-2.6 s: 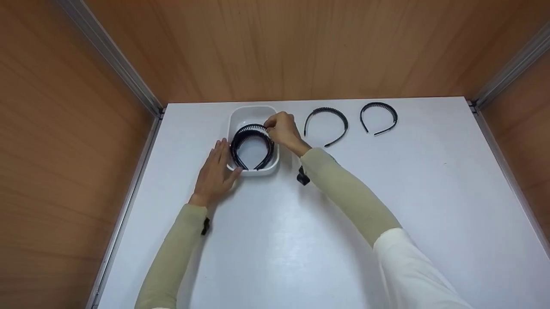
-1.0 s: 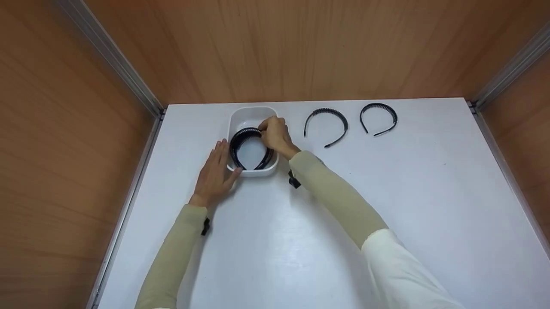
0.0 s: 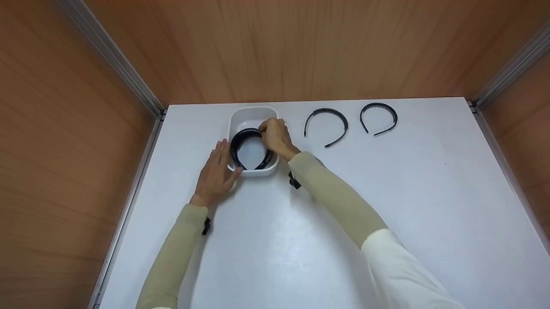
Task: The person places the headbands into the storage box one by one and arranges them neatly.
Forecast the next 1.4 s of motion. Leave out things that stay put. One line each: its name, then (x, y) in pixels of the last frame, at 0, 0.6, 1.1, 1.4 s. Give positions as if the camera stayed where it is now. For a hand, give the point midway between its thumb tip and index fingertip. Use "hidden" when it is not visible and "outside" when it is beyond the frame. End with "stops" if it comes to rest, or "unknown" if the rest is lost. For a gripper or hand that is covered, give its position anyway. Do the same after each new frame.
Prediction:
right hand: (257, 132) (258, 130) (268, 124) (277, 120)

